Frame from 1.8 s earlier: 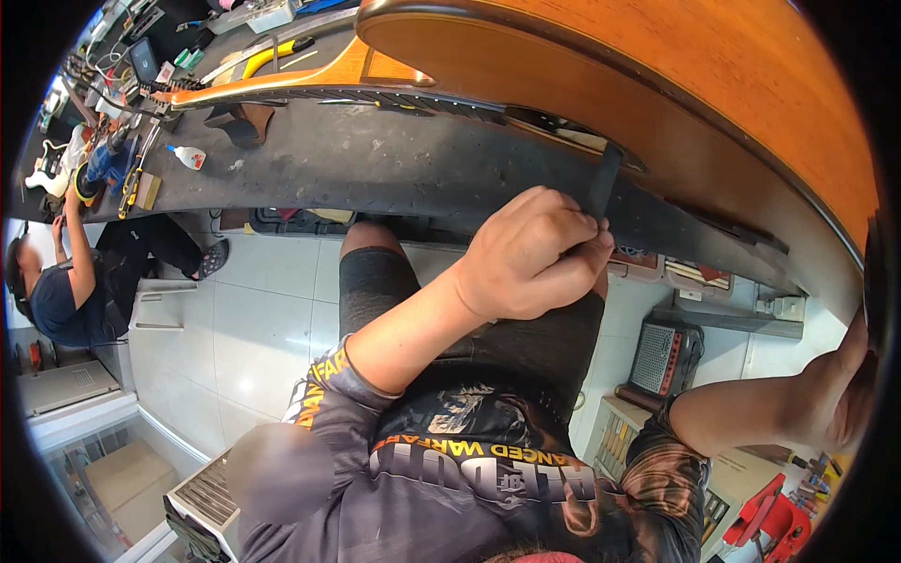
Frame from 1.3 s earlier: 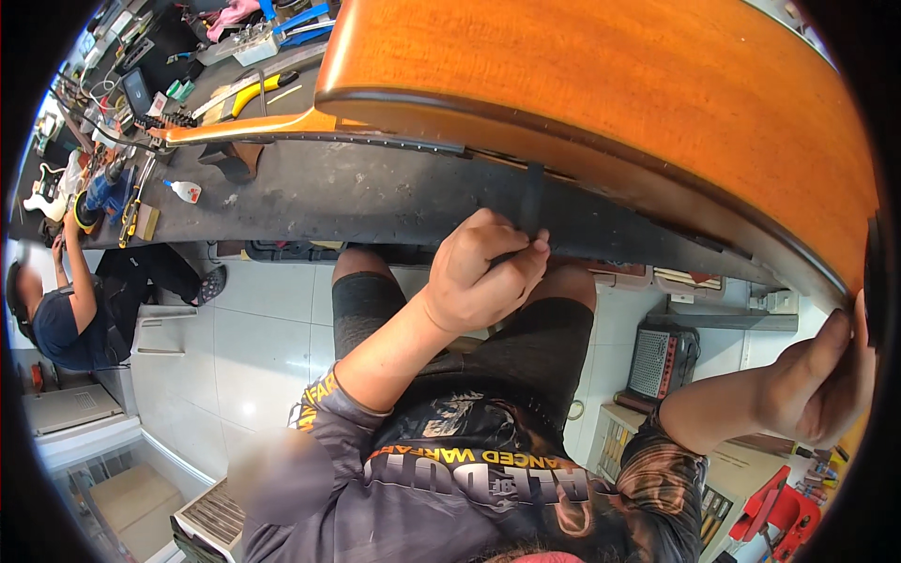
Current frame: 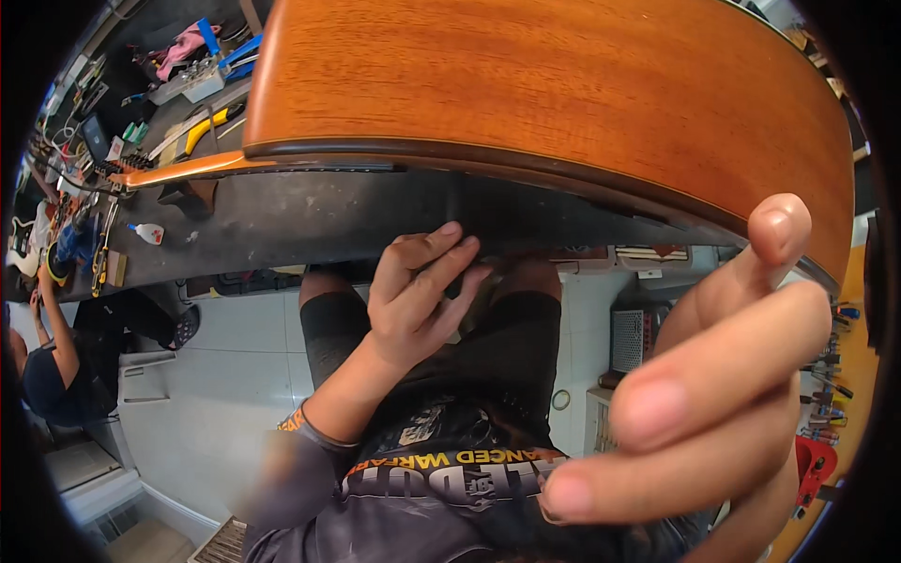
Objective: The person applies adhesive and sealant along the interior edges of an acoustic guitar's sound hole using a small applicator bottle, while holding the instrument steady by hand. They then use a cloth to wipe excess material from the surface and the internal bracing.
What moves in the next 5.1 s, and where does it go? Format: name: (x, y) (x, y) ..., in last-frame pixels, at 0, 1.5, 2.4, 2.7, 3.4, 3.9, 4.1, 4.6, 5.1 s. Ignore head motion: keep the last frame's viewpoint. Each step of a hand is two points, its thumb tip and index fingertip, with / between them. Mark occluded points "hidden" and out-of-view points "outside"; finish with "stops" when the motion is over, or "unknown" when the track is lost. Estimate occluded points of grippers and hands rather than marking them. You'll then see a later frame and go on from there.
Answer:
slim black-handled tool: (453, 218) (485, 217) (471, 226) (481, 213) (493, 209) (482, 205) stops
left hand: (477, 263)/(471, 236) (481, 276)/(489, 252) (463, 266)/(437, 243) (379, 201)/(344, 189) (351, 165)/(262, 105) (342, 157)/(292, 109) (323, 164)/(270, 122) (155, 213)/(117, 234) (163, 221)/(153, 220)
right hand: (601, 521)/(575, 553) (504, 273)/(499, 251) (490, 264)/(477, 276) (491, 261)/(479, 268) (498, 264)/(465, 273) (492, 267)/(442, 268) (489, 270)/(436, 270) (487, 262)/(434, 266) (493, 260)/(440, 258)

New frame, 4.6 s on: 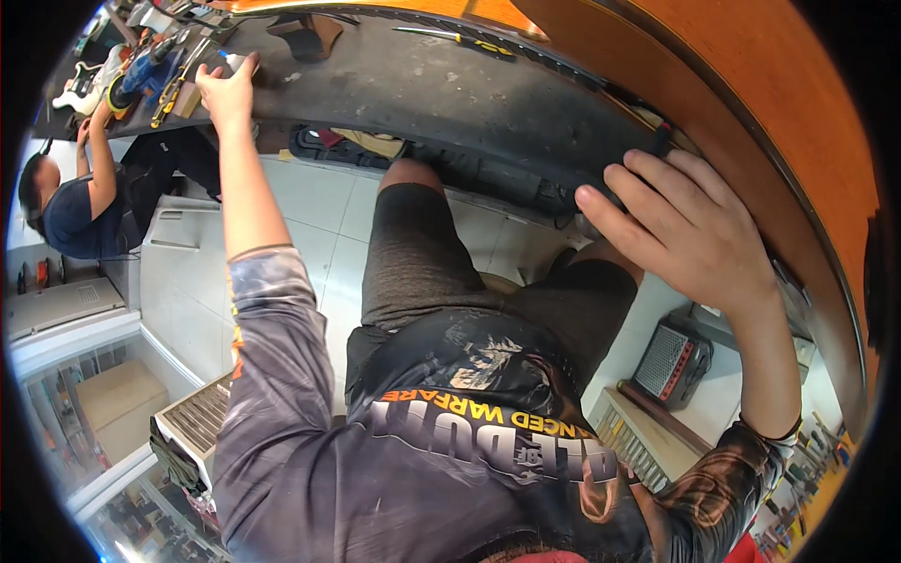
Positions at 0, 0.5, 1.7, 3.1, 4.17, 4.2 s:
small white glue bottle with blue tip: (239, 63) (249, 64) (588, 118) (589, 105) (597, 103) (597, 103)
left hand: (255, 48)/(202, 63) (266, 53)/(253, 51) (561, 118)/(577, 92) (572, 144)/(604, 98) (563, 132)/(617, 98) (561, 133)/(617, 97)
right hand: (637, 216)/(592, 194) (642, 218)/(599, 189) (626, 235)/(598, 190) stops

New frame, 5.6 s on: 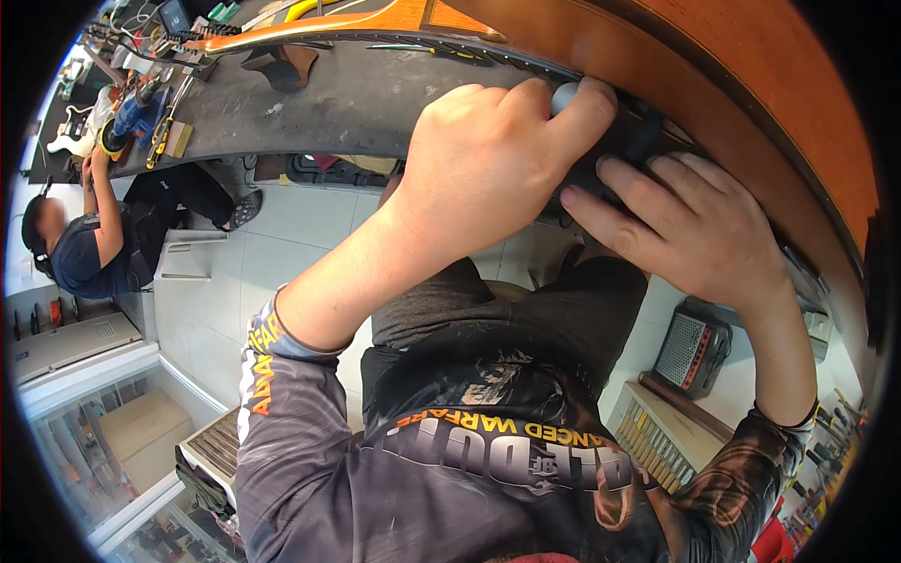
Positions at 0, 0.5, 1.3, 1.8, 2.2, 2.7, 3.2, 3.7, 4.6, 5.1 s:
small white glue bottle with blue tip: (567, 100) (574, 99) (576, 105) (582, 106) (573, 108) (563, 111) (564, 105) (555, 99) (543, 95) (559, 97)
left hand: (533, 137)/(600, 86) (538, 131)/(600, 95) (553, 139)/(596, 99) (569, 142)/(588, 119) (539, 142)/(586, 114) (534, 143)/(587, 110) (532, 134)/(595, 104) (522, 136)/(593, 97) (516, 132)/(585, 92) (527, 134)/(591, 95)
right hand: (625, 225)/(578, 194) (627, 223)/(579, 189) (636, 227)/(584, 193) (626, 219)/(582, 191) (633, 228)/(582, 191) (631, 221)/(585, 183) (633, 218)/(582, 187) (634, 213)/(576, 179) (629, 211)/(569, 173) (630, 213)/(578, 174)

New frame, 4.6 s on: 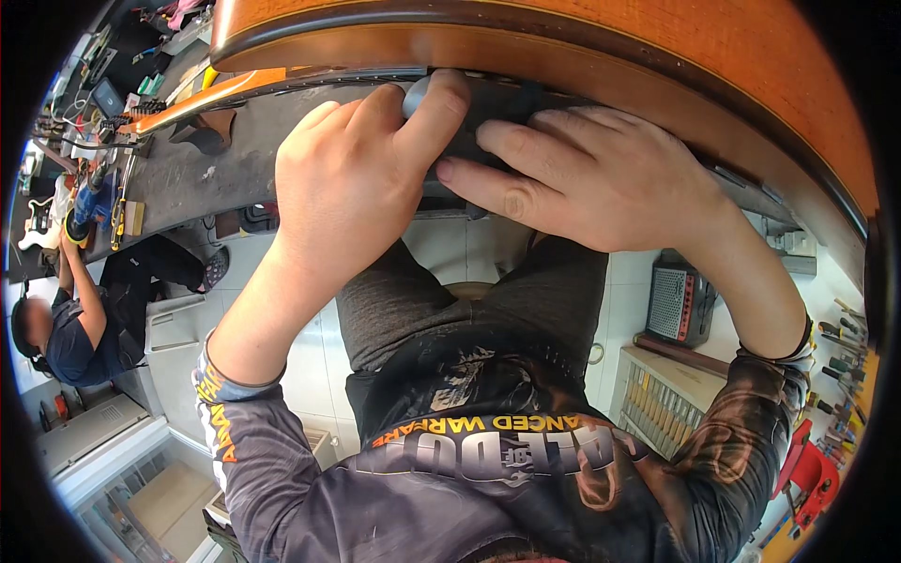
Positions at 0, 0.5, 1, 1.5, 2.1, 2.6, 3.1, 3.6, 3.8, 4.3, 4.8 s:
small white glue bottle with blue tip: (418, 99) (431, 96) (452, 93) (470, 101) (486, 102) (483, 107) (486, 107) (457, 110) (457, 110) (459, 115) (446, 118)
slim black-handled tool: (521, 113) (527, 108) (532, 114) (533, 117) (534, 113) (536, 113) (536, 109) (537, 106) (537, 109) (541, 99) (544, 99)
left hand: (405, 141)/(455, 83) (413, 140)/(459, 84) (442, 140)/(469, 83) (462, 146)/(466, 95) (465, 145)/(471, 97) (464, 148)/(465, 92) (464, 149)/(470, 98) (453, 149)/(471, 93) (447, 148)/(474, 94) (446, 144)/(473, 95) (438, 148)/(471, 96)
right hand: (534, 184)/(457, 166) (536, 186)/(466, 164) (549, 190)/(471, 167) (547, 192)/(472, 171) (544, 195)/(474, 172) (548, 194)/(475, 167) (554, 189)/(475, 163) (555, 192)/(473, 162) (555, 192)/(473, 162) (560, 190)/(488, 156) (559, 179)/(483, 161)

